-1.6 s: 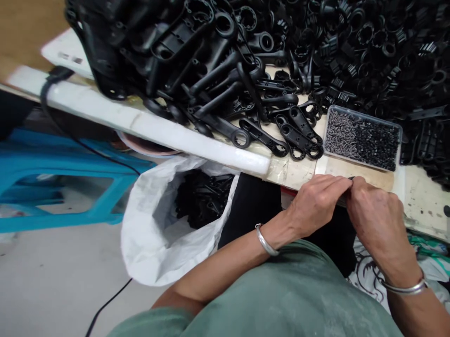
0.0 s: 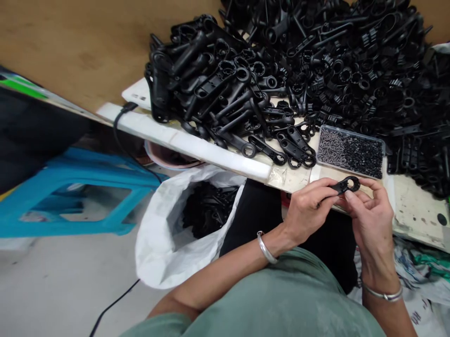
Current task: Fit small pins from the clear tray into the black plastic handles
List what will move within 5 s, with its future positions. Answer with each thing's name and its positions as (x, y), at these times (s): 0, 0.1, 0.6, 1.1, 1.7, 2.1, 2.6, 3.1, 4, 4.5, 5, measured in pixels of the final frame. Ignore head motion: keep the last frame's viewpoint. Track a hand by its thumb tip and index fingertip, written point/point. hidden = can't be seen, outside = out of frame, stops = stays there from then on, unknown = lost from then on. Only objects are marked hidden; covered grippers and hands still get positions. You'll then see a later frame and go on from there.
black plastic handle with ring end: (341, 187) (340, 187) (337, 191) (343, 195) (439, 157) hidden hidden hidden hidden hidden hidden
black plastic handle with ring end: (294, 150) (294, 150) (294, 150) (294, 150) (294, 150) (294, 150) (294, 150) (302, 158) (300, 158) (320, 167) (330, 186)
left hand: (337, 194)/(342, 197) (338, 195)/(342, 198) (339, 199)/(339, 201) (342, 208)/(346, 209) (306, 174)/(313, 173) (295, 162)/(298, 161) (299, 165)/(295, 166) (302, 161)/(308, 156) (302, 164)/(310, 165) (326, 180)/(328, 180) (325, 186)/(330, 179)
right hand: (344, 190)/(358, 182) (344, 190)/(360, 182) (345, 192)/(352, 182) (349, 192)/(354, 183) (440, 158)/(448, 145) (425, 145)/(431, 139) (407, 169)/(406, 162) (386, 152)/(381, 146) (444, 118)/outside (428, 173)/(433, 162) (373, 197)/(371, 189)

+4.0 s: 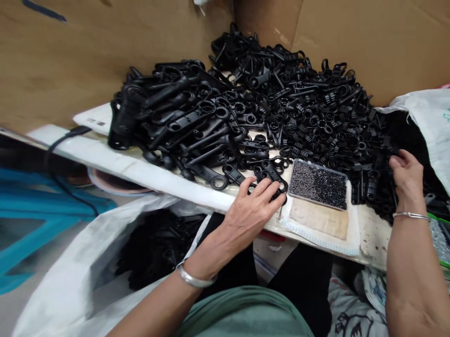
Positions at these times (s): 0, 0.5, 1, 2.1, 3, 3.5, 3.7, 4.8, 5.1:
black plastic handle with ring end: (273, 191) (290, 203) (300, 222) (300, 223) (298, 223) (303, 219) stops
left hand: (274, 198)/(282, 198) (294, 216)/(298, 215) (296, 220)/(301, 212) (298, 223)/(296, 227) (298, 224)/(296, 228) (301, 216)/(298, 215) (295, 192)/(293, 199) (301, 186)/(299, 194) (300, 183)/(303, 189)
right hand: (389, 159)/(397, 152) (380, 207)/(384, 197) (340, 229)/(339, 220) (315, 228)/(313, 228) (313, 228)/(311, 229) (330, 197)/(328, 193) (324, 193)/(322, 189) (329, 198)/(330, 194) (327, 201)/(326, 196)

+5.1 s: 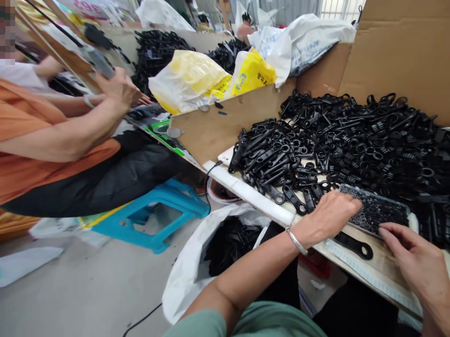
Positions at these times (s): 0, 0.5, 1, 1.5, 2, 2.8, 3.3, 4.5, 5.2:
black plastic handle with ring end: (351, 243) (351, 243) (351, 243) (351, 243) (351, 243) (351, 243) (351, 243) (354, 248) (353, 253)
small black pin: hidden (378, 229) (367, 219) (366, 218) (368, 219) (372, 233) (370, 240) (380, 255) (368, 257)
left hand: (348, 208)/(351, 214) (360, 214)/(364, 209) (359, 216)/(369, 212) (360, 220)/(368, 202) (360, 216)/(365, 202) (366, 233)/(370, 218) (367, 238)/(369, 222) (346, 243)/(349, 239) (353, 255)/(355, 248)
right hand: (381, 231)/(381, 227) (377, 229)/(380, 223) (366, 221)/(369, 217) (363, 220)/(368, 218) (368, 220)/(376, 217) (373, 237)/(375, 231) (369, 243)/(371, 237) (383, 257)/(383, 256) (372, 261)/(368, 263)

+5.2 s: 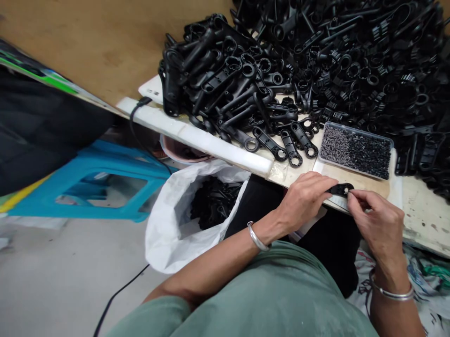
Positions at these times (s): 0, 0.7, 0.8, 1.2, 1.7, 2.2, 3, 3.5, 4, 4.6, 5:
black plastic handle with ring end: (337, 189) (334, 187) (333, 187) (332, 186) (338, 185) (348, 186) (328, 189) (335, 189) (318, 180) stops
small black pin: (348, 192) (345, 190) (345, 190) (352, 189) (361, 188) (367, 193) hidden hidden hidden (373, 195) (380, 196)
left hand: (335, 191)/(337, 185) (329, 191)/(338, 192) (327, 192)/(337, 194) (326, 193)/(336, 197) (338, 186)/(336, 190) (340, 179)/(333, 185) (328, 184)/(324, 186) (338, 194)/(332, 190) (342, 179)/(335, 183) (346, 172)/(344, 180) (379, 178)/(370, 178)
right hand: (352, 194)/(348, 196) (347, 192)/(343, 196) (347, 192)/(344, 196) (345, 193)/(342, 202) (361, 189)/(359, 190) (368, 194)/(367, 194) (337, 177)/(337, 180) (355, 178)/(353, 182) (362, 188)/(359, 189) (372, 198)/(375, 194) (380, 199)/(381, 194)

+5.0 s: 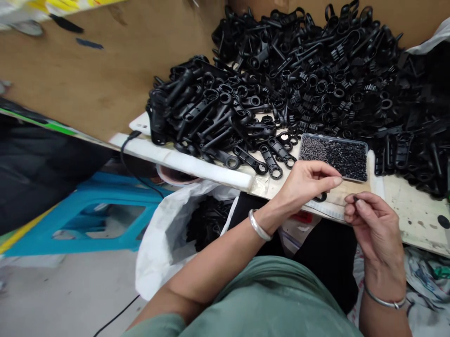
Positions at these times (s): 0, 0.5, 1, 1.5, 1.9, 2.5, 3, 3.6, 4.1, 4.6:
small black pin: (354, 198) (346, 201) (343, 200) (340, 199) (340, 198) (344, 198) (341, 200) (321, 197) (323, 196) hidden
left hand: (347, 181)/(342, 182) (346, 199)/(337, 198) (349, 203)/(341, 202) (348, 201)/(339, 201) (348, 202)/(339, 200) (334, 202)/(336, 197) (311, 199)/(315, 191) (313, 200)/(315, 196) stops
right hand: (354, 202)/(356, 197) (347, 200)/(349, 199) (343, 197)/(346, 197) (340, 198)/(342, 199) (340, 200)/(339, 197) (343, 198)/(345, 197) (341, 202)/(342, 201) (323, 200)/(321, 200) (321, 199)/(323, 201) (323, 198)/(326, 201)

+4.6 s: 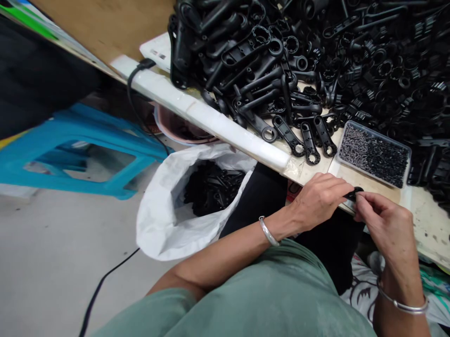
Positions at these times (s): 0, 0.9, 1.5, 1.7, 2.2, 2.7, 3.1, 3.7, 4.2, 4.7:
black plastic handle with ring end: (351, 194) (351, 192) (354, 192) (364, 185) (366, 180) (333, 173) stops
small black pin: hidden hidden (359, 196) (372, 200) (372, 201) (369, 200) (375, 203) (370, 205) (366, 206) (360, 206)
left hand: (350, 196)/(352, 194) (349, 196)/(351, 194) (350, 195)/(353, 192) (354, 197)/(360, 194) (355, 193)/(357, 192) (356, 187)/(349, 190) (360, 194)/(350, 198) (370, 205)/(371, 200) (369, 207)/(366, 201) (358, 204)/(362, 201)
right hand: (357, 197)/(353, 199) (354, 196)/(353, 200) (360, 198)/(359, 199) (371, 200)/(371, 199) (374, 203)/(371, 201) (371, 203)/(367, 200) (374, 207)/(374, 202) (369, 207)/(369, 203) (368, 211)/(365, 208) (363, 213)/(357, 209)

